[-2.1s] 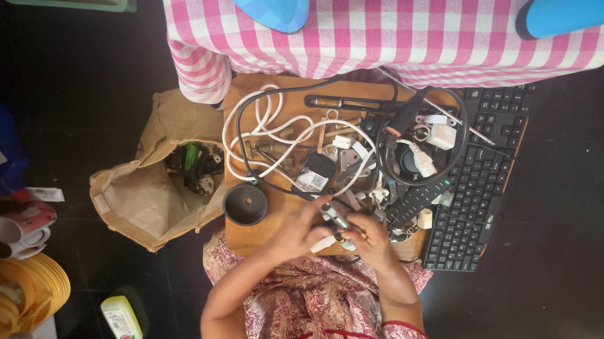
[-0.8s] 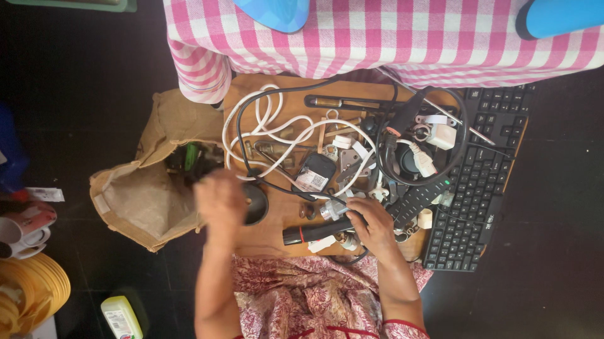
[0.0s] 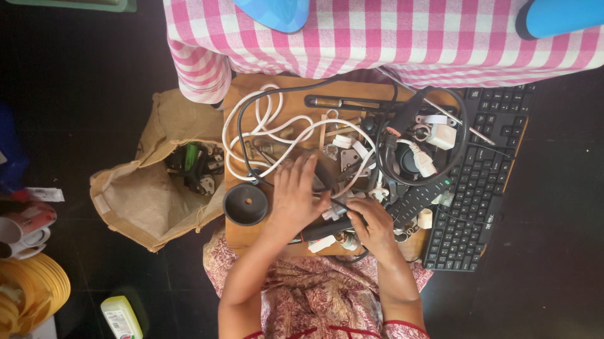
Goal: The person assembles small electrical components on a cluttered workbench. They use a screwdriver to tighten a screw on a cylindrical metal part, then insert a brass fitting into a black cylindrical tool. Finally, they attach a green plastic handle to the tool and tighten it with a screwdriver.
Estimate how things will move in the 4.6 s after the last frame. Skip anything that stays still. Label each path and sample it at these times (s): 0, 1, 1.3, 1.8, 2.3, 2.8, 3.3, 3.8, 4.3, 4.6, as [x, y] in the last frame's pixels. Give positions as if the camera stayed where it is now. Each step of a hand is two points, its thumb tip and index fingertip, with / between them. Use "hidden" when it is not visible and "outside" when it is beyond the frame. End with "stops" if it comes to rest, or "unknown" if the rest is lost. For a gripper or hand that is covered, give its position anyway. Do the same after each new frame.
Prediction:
black adapter with white label: [320, 174] [192, 173] hidden hidden hidden hidden hidden hidden hidden hidden
small wooden stick: [322, 136] [322, 136] [322, 136] [322, 136] [322, 136] [322, 136] [327, 140] [246, 200] stops
black power cable with plug: [269, 184] [283, 191] [285, 192] [273, 185] [283, 190] [312, 193] [281, 189] stops
left hand: [324, 193]/[309, 156] [190, 177]/[180, 162] [276, 198]/[277, 184] [307, 169]/[305, 160] [251, 210]/[246, 208] [301, 191]/[304, 175] [319, 161]/[318, 159] [244, 212]/[237, 215] [329, 154]/[328, 137] [329, 138]/[324, 124]

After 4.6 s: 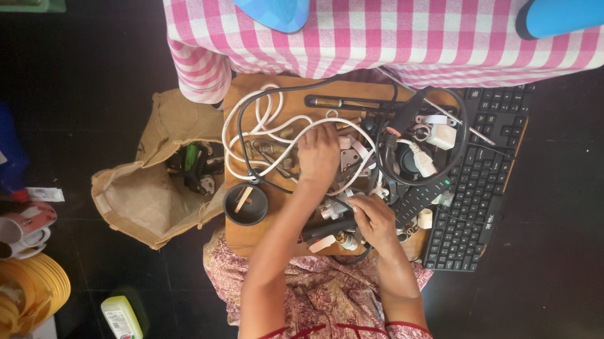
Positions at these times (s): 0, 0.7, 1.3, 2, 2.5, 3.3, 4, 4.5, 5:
black flashlight body with red ring: [327, 229] [327, 229] [327, 229] [327, 229] [327, 229] [327, 229] [327, 229] [336, 225] [326, 250]
black flashlight head cap: [291, 237] [291, 237] [291, 237] [291, 237] [291, 237] [291, 237] hidden hidden [286, 250]
left hand: [329, 138]/[323, 124] [320, 154]/[319, 148] [261, 205]/[255, 208] [323, 148]/[321, 141] [337, 133]/[338, 130] [256, 213]/[252, 210] [335, 135]/[334, 130] [322, 244]/[317, 229] [317, 266]/[325, 246]
right hand: [351, 201]/[348, 194] [352, 202]/[350, 194] [350, 199]/[348, 191] [351, 198]/[349, 190] [352, 199]/[350, 192] [353, 197]/[350, 191] [360, 189]/[352, 184] [365, 189]/[360, 181] [329, 266]/[335, 235]

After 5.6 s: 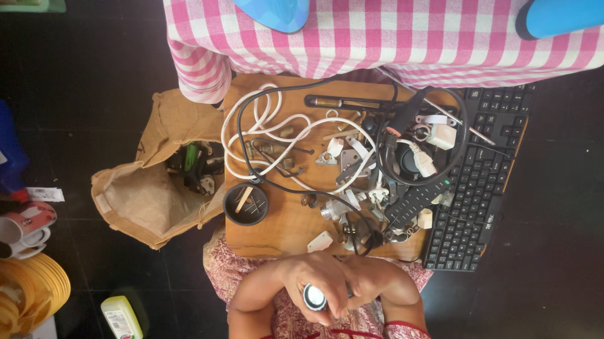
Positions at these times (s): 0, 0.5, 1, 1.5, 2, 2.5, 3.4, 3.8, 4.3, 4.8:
black flashlight body with red ring: [338, 290] [373, 279] [391, 306] [365, 278] [368, 274] [370, 250] [285, 228] [299, 276] [245, 243] [240, 241]
black flashlight head cap: [315, 296] [239, 277] [329, 266] [309, 293] [311, 263] hidden hidden hidden hidden hidden
gold AA battery: hidden hidden hidden hidden hidden hidden [323, 171] [323, 171] [323, 171] [317, 207]
left hand: [327, 324]/[334, 300] [252, 289]/[241, 271] [351, 279]/[352, 258] [298, 303]/[297, 285] [306, 274]/[303, 259] [337, 279]/[333, 229] [281, 249]/[264, 238] [269, 239]/[285, 235] [229, 199]/[251, 201] [222, 204]/[245, 204]
right hand: [323, 277]/[320, 259] [357, 259]/[372, 255] [357, 285]/[383, 282] [361, 253]/[371, 248] [356, 263]/[373, 253] [358, 257]/[360, 240] [376, 197]/[369, 179] [353, 253]/[351, 241] [376, 216]/[377, 209] [320, 187]/[319, 172]

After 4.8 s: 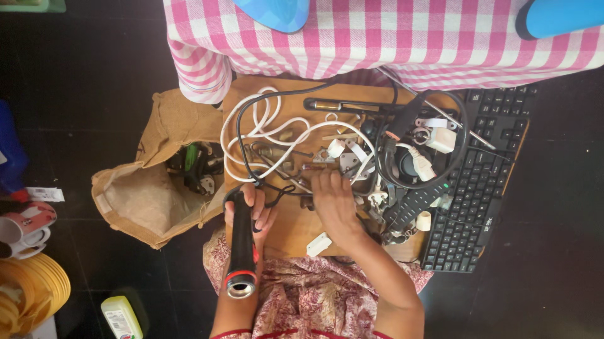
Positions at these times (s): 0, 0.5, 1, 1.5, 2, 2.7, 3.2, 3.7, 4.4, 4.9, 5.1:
black flashlight body with red ring: [243, 243] [249, 252] [272, 245] [263, 239] [254, 245] [273, 217] [279, 217] [262, 214] [263, 216] [268, 217] [273, 217]
gold AA battery: [320, 210] [313, 254] [298, 306] hidden hidden hidden hidden hidden hidden hidden hidden
gold AA battery: [314, 167] [314, 167] [314, 167] [314, 167] [320, 205] [331, 277] [308, 258] hidden hidden hidden hidden
gold AA battery: [309, 184] [309, 184] [309, 184] [309, 184] hidden hidden hidden hidden hidden [340, 242] [330, 268]
left hand: [225, 205]/[248, 205] [232, 209]/[255, 210] [245, 213]/[266, 206] [238, 206]/[261, 203] [234, 206]/[257, 205] [246, 194]/[265, 193] [251, 192]/[270, 191] [240, 191]/[263, 191] [238, 192]/[261, 191] [242, 193]/[263, 192] [245, 193]/[266, 193]
right hand: [322, 188]/[321, 174] [317, 261]/[312, 246] [301, 309]/[300, 311] [307, 287]/[306, 279] [315, 183]/[312, 165] [324, 293]/[333, 274] [290, 264]/[305, 237] [313, 228]/[312, 217] [311, 188]/[313, 180] [340, 251]/[335, 230] [338, 274]/[335, 256]

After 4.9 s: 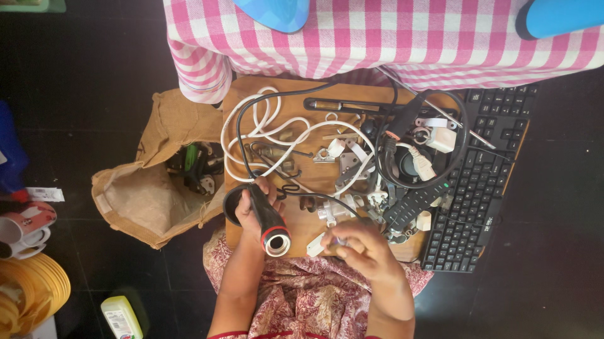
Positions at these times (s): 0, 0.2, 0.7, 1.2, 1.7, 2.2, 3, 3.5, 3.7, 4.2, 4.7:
black flashlight body with red ring: [268, 218] [273, 217] [276, 220] [277, 221] [282, 225] [279, 234] [283, 233] [279, 233] [280, 233] [288, 224] [301, 210]
gold AA battery: [340, 242] [330, 268] [316, 290] [326, 257] [310, 263] [309, 269] [308, 278] [296, 274] [296, 275] [319, 255] hidden
left hand: [242, 193]/[263, 192] [245, 194]/[265, 193] [248, 195]/[268, 194] [249, 196]/[269, 195] [253, 199]/[272, 197] [253, 201]/[272, 201] [253, 203]/[272, 199] [253, 202]/[273, 201] [254, 201]/[274, 201] [252, 199]/[274, 196] [260, 198]/[273, 190]
right hand: [340, 251]/[335, 230] [338, 274]/[336, 256] [330, 293]/[317, 280] [334, 279]/[335, 264] [298, 270]/[303, 261] [295, 293]/[302, 277] [319, 293]/[320, 289] [293, 306]/[300, 278] [306, 245]/[308, 231] [285, 246]/[291, 229] [363, 255]/[380, 242]

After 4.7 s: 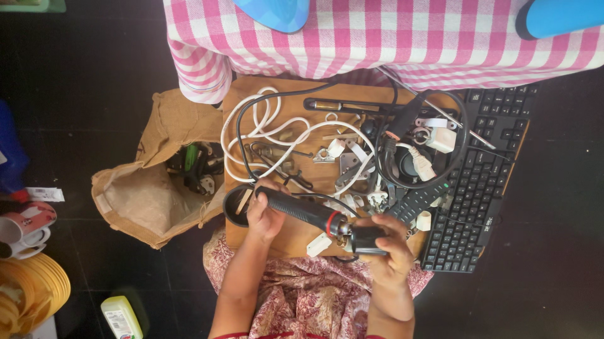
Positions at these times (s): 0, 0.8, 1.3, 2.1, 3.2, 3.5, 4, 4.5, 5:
black flashlight body with red ring: [300, 210] [316, 206] [313, 207] [316, 213] [315, 209] [317, 209] [302, 214] [285, 210] [284, 204]
black flashlight head cap: [368, 239] [383, 211] [376, 211] [375, 220] [372, 217] [373, 217] [360, 220] [341, 221] [341, 220]
left hand: [260, 197]/[273, 190] [277, 207]/[281, 194] [276, 210]/[279, 196] [285, 212]/[284, 200] [284, 203]/[282, 194] [288, 205]/[286, 196] [284, 224]/[281, 193] [303, 227]/[297, 206] [303, 220]/[295, 197]
right hand: [362, 254]/[379, 241] [367, 216]/[390, 199] [366, 215]/[381, 200] [357, 224]/[369, 197] [356, 222]/[370, 195] [376, 209]/[368, 190] [332, 226]/[344, 195] [328, 227]/[324, 199] [320, 224]/[333, 198]

